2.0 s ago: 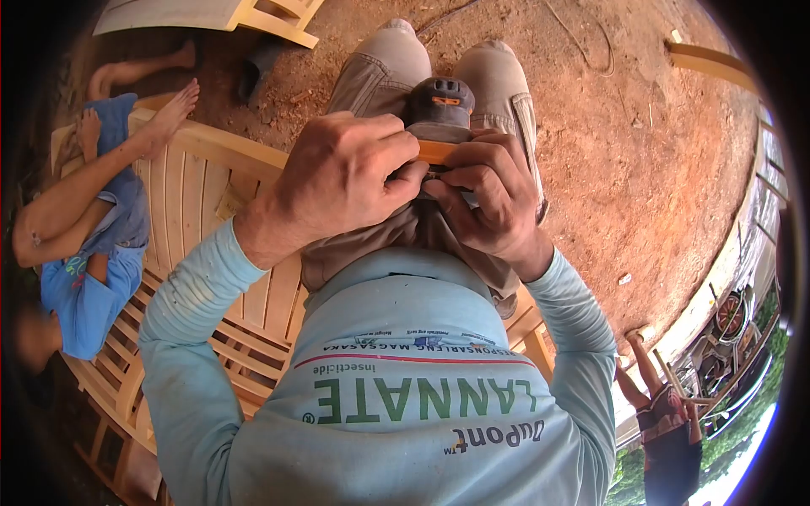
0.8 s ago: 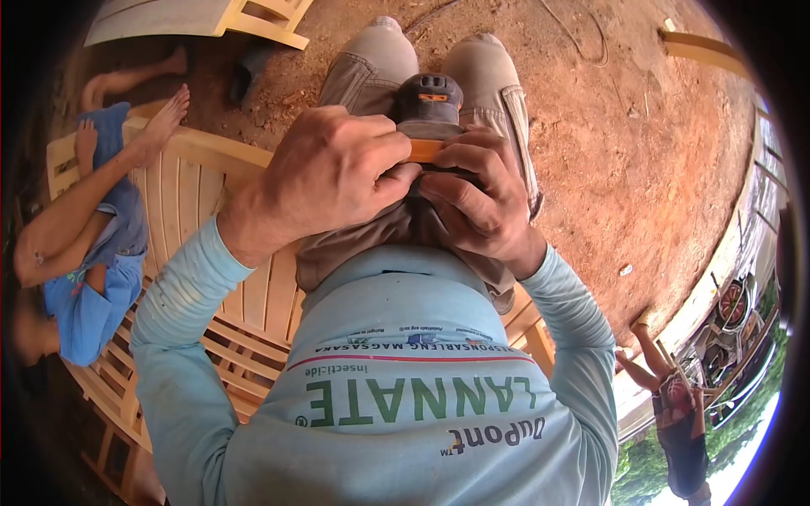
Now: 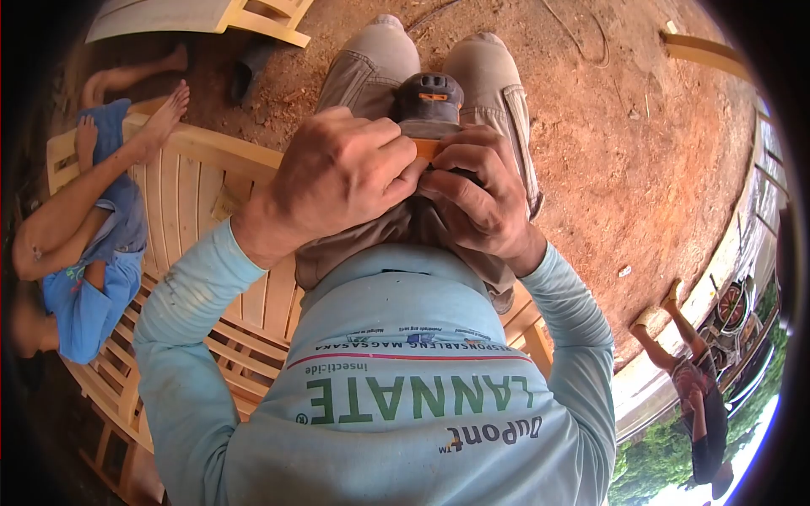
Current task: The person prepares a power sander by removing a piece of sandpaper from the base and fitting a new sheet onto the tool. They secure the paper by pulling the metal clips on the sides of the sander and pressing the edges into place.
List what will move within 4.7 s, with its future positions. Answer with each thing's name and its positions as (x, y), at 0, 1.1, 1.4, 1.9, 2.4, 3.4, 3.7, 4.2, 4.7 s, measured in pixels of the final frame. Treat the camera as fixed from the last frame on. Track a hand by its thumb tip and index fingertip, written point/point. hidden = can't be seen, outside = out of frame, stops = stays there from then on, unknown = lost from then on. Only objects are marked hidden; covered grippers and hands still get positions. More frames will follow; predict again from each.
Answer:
dark gray sandpaper sheet: (425, 172) (421, 175) (426, 181) (419, 180) (421, 181) (408, 182) (409, 180) (406, 179) (410, 173)
left hand: (409, 164)/(389, 164) (396, 187)/(407, 176) (405, 179)/(407, 169) (399, 184)/(399, 176) (399, 181)/(404, 174) (388, 176)/(382, 169) (382, 176)/(377, 165) (380, 174)/(374, 161) (399, 179)/(396, 167)
right hand: (430, 190)/(430, 178) (428, 174)/(438, 169) (436, 178)/(448, 171) (425, 179)/(439, 171) (429, 179)/(444, 172) (421, 178)/(437, 170) stops

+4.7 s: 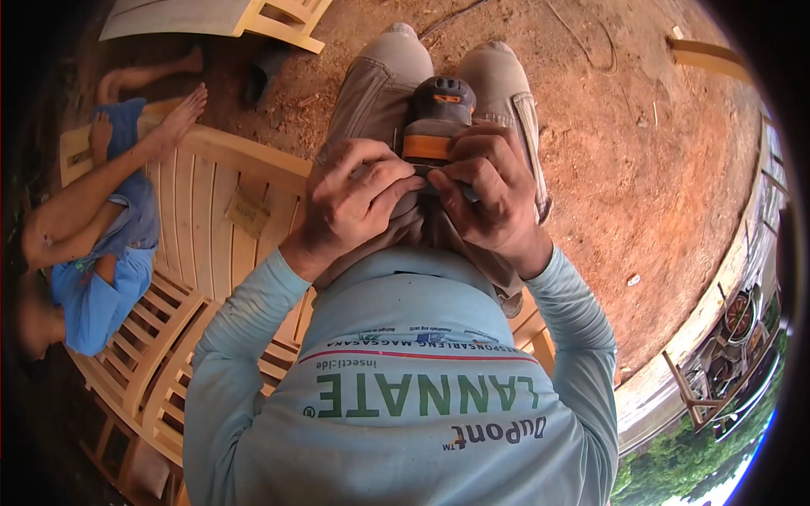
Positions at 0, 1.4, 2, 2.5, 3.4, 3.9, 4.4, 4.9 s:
left hand: (413, 181)/(411, 168) (425, 190)/(437, 185) (421, 198)/(420, 189) (435, 194)/(436, 182) (416, 185)/(419, 175) (408, 183)/(407, 167) stops
right hand: (433, 178)/(450, 171) (462, 183)/(467, 175) (438, 192)/(451, 183) (451, 182)/(470, 180) (464, 184)/(468, 172) (456, 185)/(468, 168) (437, 186)/(445, 166) (441, 193)/(442, 171)

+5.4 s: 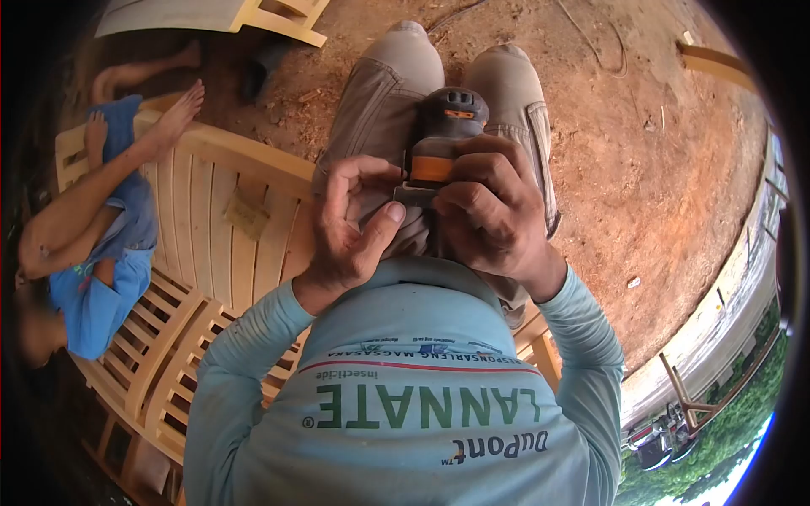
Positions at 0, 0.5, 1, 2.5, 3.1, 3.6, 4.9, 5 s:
gray and orange power sander: (449, 142) (447, 141) (453, 143) (467, 145) (460, 142) (461, 143) (482, 148) (477, 145)
dark gray sandpaper sheet: (419, 197) (422, 197) (451, 201) (476, 225) (472, 200) (473, 198) (478, 193) (476, 191)
left hand: (400, 206)/(388, 168) (398, 202)/(393, 181) (407, 191)/(401, 173) (456, 222)/(448, 216) (444, 188)/(440, 185) (450, 191)/(442, 183) (458, 200)/(443, 190) (457, 198)/(441, 187)
right hand: (446, 206)/(449, 198) (439, 210)/(445, 194) (475, 207)/(490, 175) (486, 229)/(502, 226) (491, 198)/(507, 204) (492, 190)/(512, 193) (464, 211)/(507, 171) (464, 208)/(496, 181)

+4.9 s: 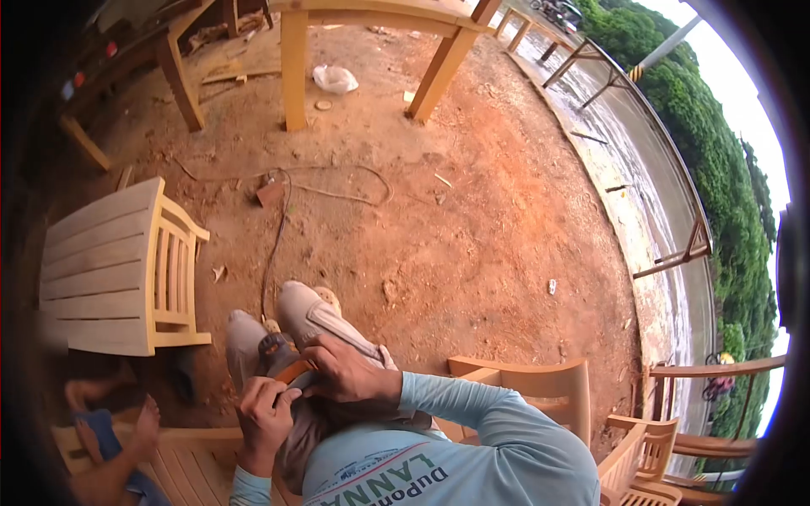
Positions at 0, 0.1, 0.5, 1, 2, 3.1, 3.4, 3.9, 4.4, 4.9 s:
dark gray sandpaper sheet: (301, 381) (301, 380) (302, 385) (288, 392) (299, 386) (309, 398) (309, 397) (312, 394) stops
left hand: (295, 390)/(283, 391) (294, 390)/(281, 390) (290, 388)/(284, 389) (219, 375)/(223, 378) (277, 385)/(276, 386) (290, 388)/(285, 383) (291, 391)/(285, 387) (289, 388)/(282, 388) (293, 386)/(288, 381) (298, 376)/(292, 372)
right hand: (308, 393)/(302, 361) (309, 392)/(307, 368) (304, 379)/(308, 370) (306, 373)/(309, 366) (307, 376)/(313, 368) (329, 395)/(329, 388) (328, 395)/(328, 388) (326, 389)/(328, 374) stops

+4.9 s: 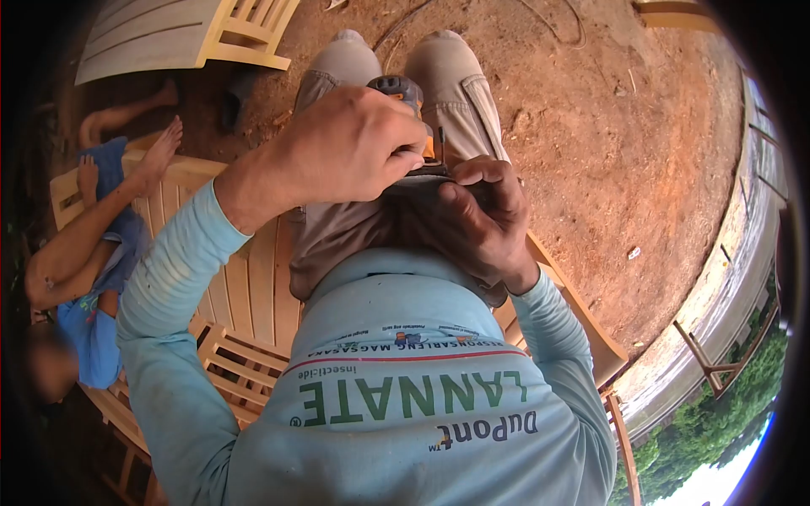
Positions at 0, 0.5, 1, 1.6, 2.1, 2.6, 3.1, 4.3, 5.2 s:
gray and orange power sander: (406, 104) (404, 105) (402, 106) (402, 107) (401, 107) (400, 106) (397, 106) (391, 126) (385, 126)
dark gray sandpaper sheet: (418, 183) (414, 182) (411, 179) (412, 179) (407, 181) (406, 182) (407, 182) (407, 178) (393, 179)
left hand: (415, 157)/(407, 145) (411, 158)/(408, 144) (410, 156)/(407, 142) (410, 157)/(405, 143) (409, 154)/(409, 137) (409, 153)/(409, 137) (410, 154)/(408, 138) (381, 181)/(385, 169) (369, 180)/(366, 176)
right hand: (442, 189)/(458, 175) (448, 183)/(442, 168) (443, 183)/(439, 167) (441, 178)/(446, 162) (436, 185)/(429, 165) (435, 193)/(424, 165) (434, 183)/(426, 167) (426, 175)/(429, 160) (417, 179)/(411, 158)

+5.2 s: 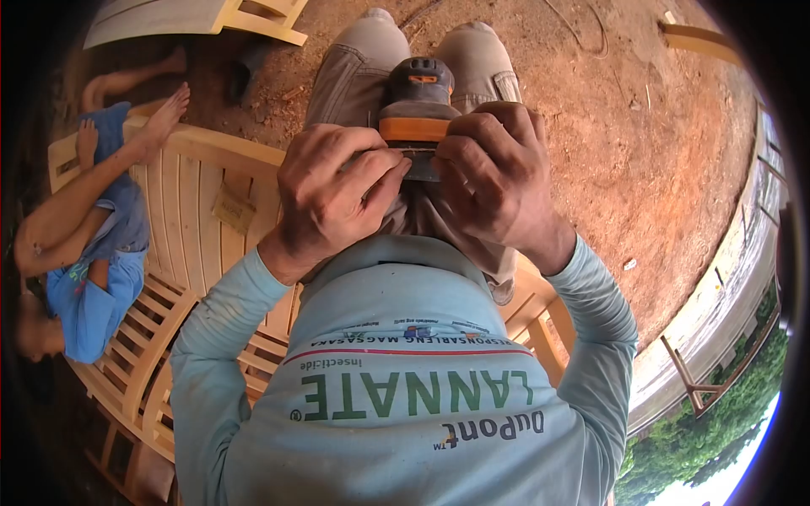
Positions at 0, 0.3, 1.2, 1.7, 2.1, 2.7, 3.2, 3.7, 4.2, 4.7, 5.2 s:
dark gray sandpaper sheet: (421, 166) (421, 166) (403, 165) (400, 165) (398, 164) (396, 165) (394, 166) (393, 165) (383, 161) (384, 161) (397, 164)
left hand: (395, 163)/(394, 159) (397, 161)/(389, 160) (384, 161)/(382, 154) (383, 160)/(375, 152) (381, 158)/(366, 151) (373, 161)/(359, 149) (366, 164)/(359, 149) (371, 164)/(368, 152) (367, 162)/(360, 147) (370, 157)/(363, 147) (376, 157)/(370, 144)
right hand: (445, 168)/(444, 146) (440, 164)/(443, 146) (420, 169)/(421, 152) (414, 162)/(423, 149) (419, 153)/(430, 150) (424, 156)/(433, 155) (419, 160)/(433, 153) (413, 167)/(408, 152) (400, 171)/(404, 156) (399, 164)/(409, 150) (420, 158)/(426, 151)

